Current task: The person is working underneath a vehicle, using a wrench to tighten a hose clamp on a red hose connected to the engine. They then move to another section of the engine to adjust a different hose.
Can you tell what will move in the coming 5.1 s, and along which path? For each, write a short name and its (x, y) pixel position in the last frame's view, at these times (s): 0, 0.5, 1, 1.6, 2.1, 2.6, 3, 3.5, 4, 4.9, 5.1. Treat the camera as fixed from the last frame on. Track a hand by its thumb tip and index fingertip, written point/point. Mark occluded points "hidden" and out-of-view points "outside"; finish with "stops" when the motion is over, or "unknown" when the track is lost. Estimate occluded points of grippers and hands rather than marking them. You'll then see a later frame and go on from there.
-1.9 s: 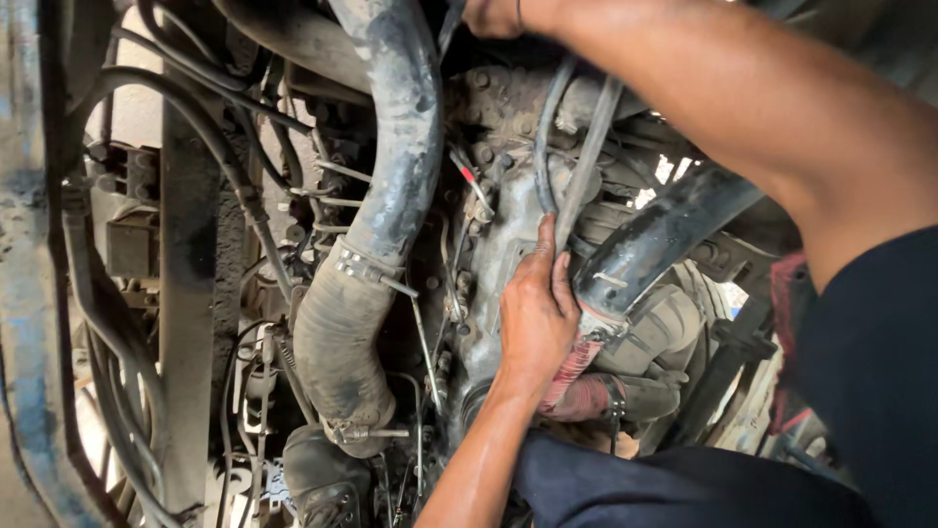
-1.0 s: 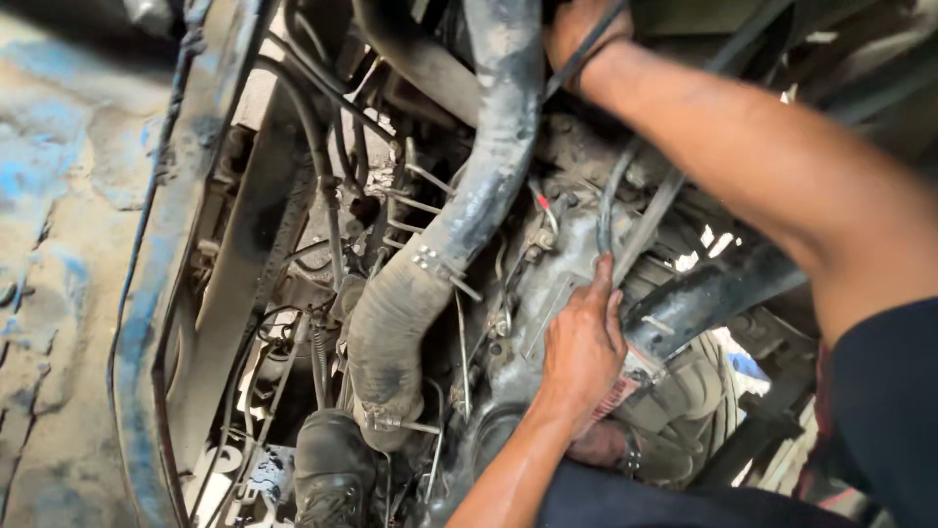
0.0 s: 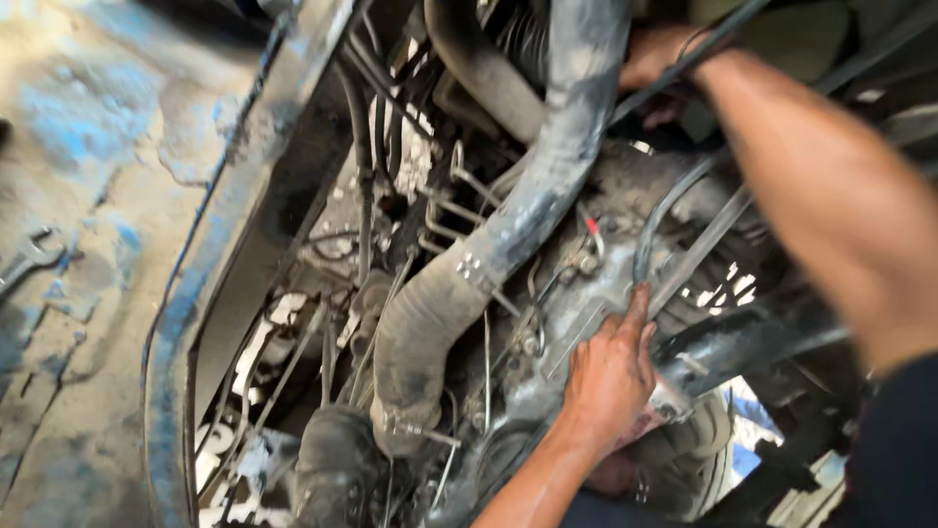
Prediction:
right hand: (611, 108)/(626, 106) (612, 95)/(631, 80) (608, 97)/(634, 90) (612, 88)/(632, 86) (607, 83)/(622, 74) (619, 93)/(635, 94) (596, 101)/(617, 89) (601, 108)/(618, 111) (603, 91)/(615, 96) (592, 101)/(614, 95) (590, 93)/(615, 78)

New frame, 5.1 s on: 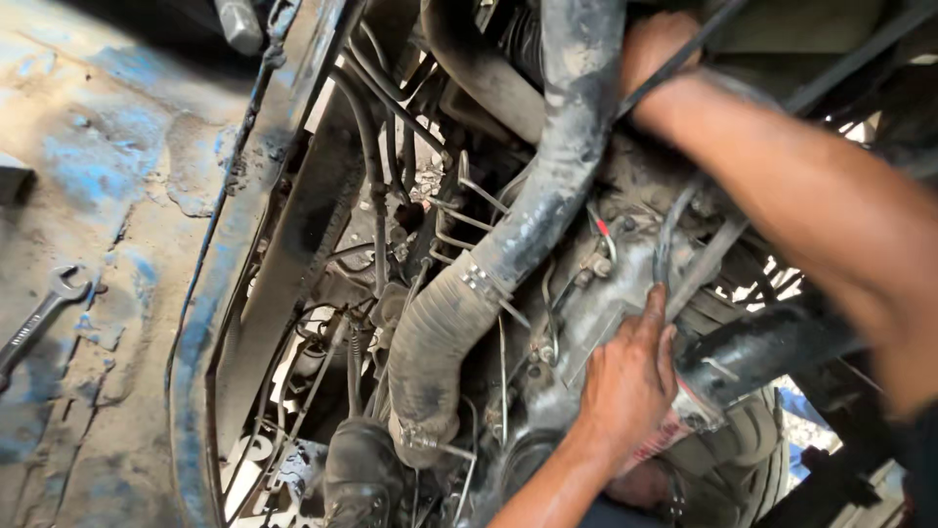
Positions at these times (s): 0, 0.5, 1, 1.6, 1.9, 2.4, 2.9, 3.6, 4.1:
large silver open-end wrench: hidden hidden hidden outside outside outside (201, 394) (668, 299) hidden
left hand: (667, 331)/(655, 281) (661, 331)/(653, 282) (658, 326)/(647, 293) (661, 333)/(648, 300) (662, 334)/(647, 308) (650, 375)/(627, 330) unknown
right hand: (597, 82)/(623, 63) (596, 69)/(618, 61) (600, 66)/(620, 50) (604, 82)/(614, 58) (610, 76)/(624, 29) (604, 92)/(617, 46) (701, 284)/(715, 224) (761, 386)/(834, 323) (741, 395)/(756, 362)

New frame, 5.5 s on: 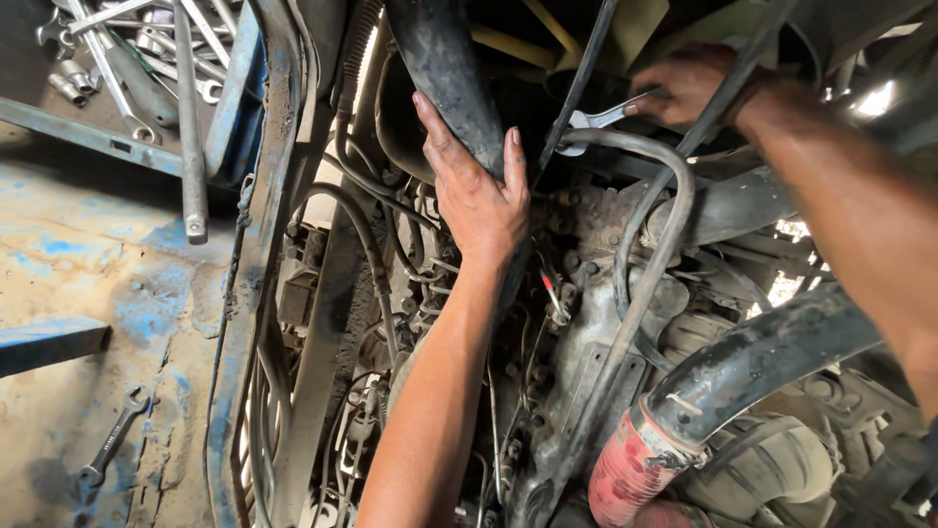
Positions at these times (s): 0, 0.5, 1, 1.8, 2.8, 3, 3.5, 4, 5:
large silver open-end wrench: (619, 113) (615, 115) (593, 133) hidden (594, 120) (595, 121) (593, 121) (594, 117) (608, 129)
left hand: (514, 132)/(411, 99) (517, 132)/(413, 98) (516, 128)/(412, 94) (516, 129)/(410, 92) (517, 130)/(413, 93) (518, 132)/(413, 95) (518, 131)/(412, 94) (518, 130)/(415, 95) (733, 82)/(727, 70)
right hand: (631, 116)/(641, 102) (625, 117)/(639, 103) (630, 142)/(643, 154) (679, 120)/(683, 115) (619, 115)/(631, 105) (618, 120)/(625, 113) (618, 119)/(627, 113) (615, 121)/(624, 106) (657, 127)/(689, 124)

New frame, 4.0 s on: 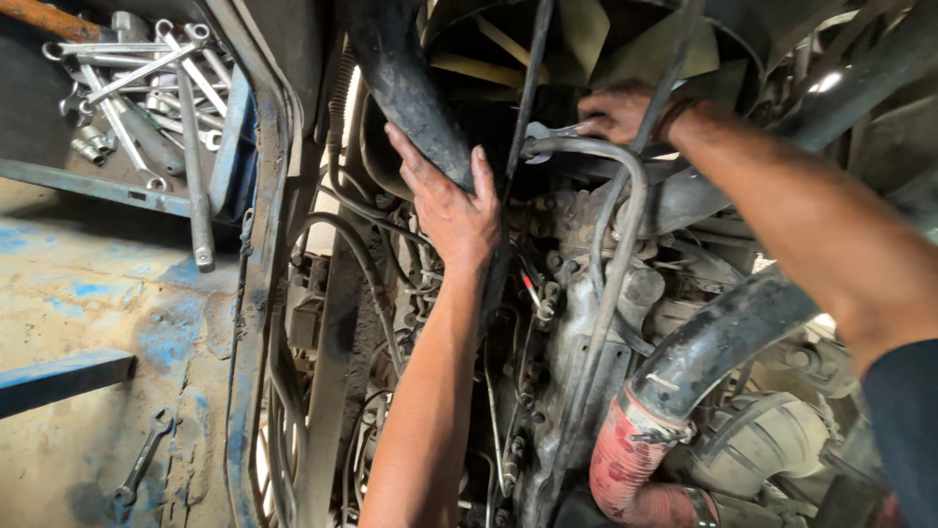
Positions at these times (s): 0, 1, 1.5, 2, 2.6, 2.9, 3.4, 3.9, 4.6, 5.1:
large silver open-end wrench: (563, 132) (579, 140) (571, 145) (599, 156) (685, 95) (721, 215) (399, 230) (496, 167) (498, 170) (503, 171)
left hand: (479, 152)/(384, 132) (681, 89)/(677, 78) (670, 97)/(666, 95) (568, 152)/(564, 125) (406, 339)/(397, 313) (466, 353)/(485, 325) (401, 259)/(384, 258) (451, 203)/(464, 183) (464, 196)/(473, 185) (478, 186)/(484, 173)
right hand: (579, 134)/(587, 120) (621, 135)/(651, 129) (633, 141)/(661, 136) (599, 160)/(610, 162) (694, 114)/(721, 103) (784, 258)/(794, 237) (696, 144)/(736, 132) (690, 149)/(710, 165) (690, 150)/(709, 162) (633, 158)/(641, 142)

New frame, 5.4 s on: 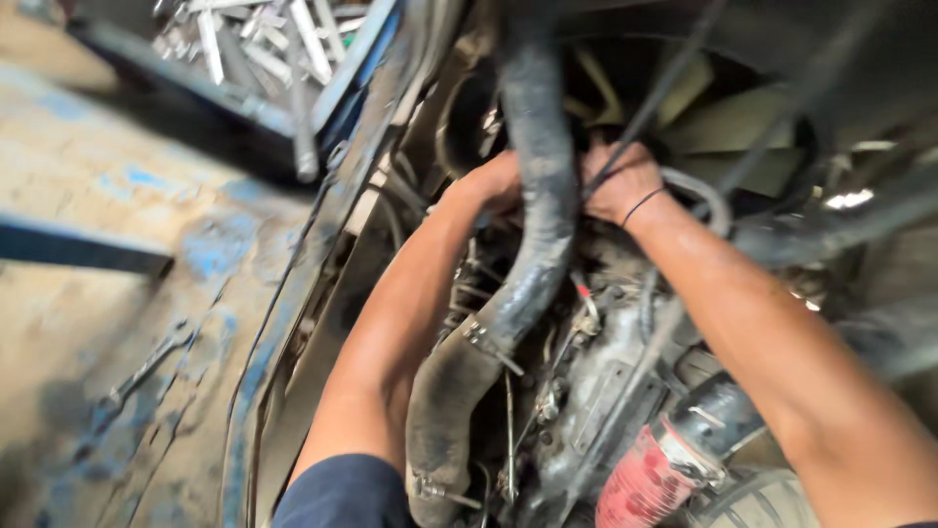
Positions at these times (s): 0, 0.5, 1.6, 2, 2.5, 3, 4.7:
large silver open-end wrench: (549, 189) (518, 201) (515, 198) (487, 201) (577, 178) (576, 169) hidden
left hand: (547, 179)/(548, 182) (420, 181)/(417, 163) (457, 174)/(472, 175) (475, 171)/(479, 162) (486, 190)/(485, 192) (509, 208)/(473, 191) (487, 207)/(454, 175)
right hand: (580, 184)/(588, 167) (595, 188)/(604, 193) (568, 207)/(581, 206) (505, 180)/(481, 181) (508, 163)/(492, 188) (496, 175)/(492, 196) (489, 133)/(480, 147)

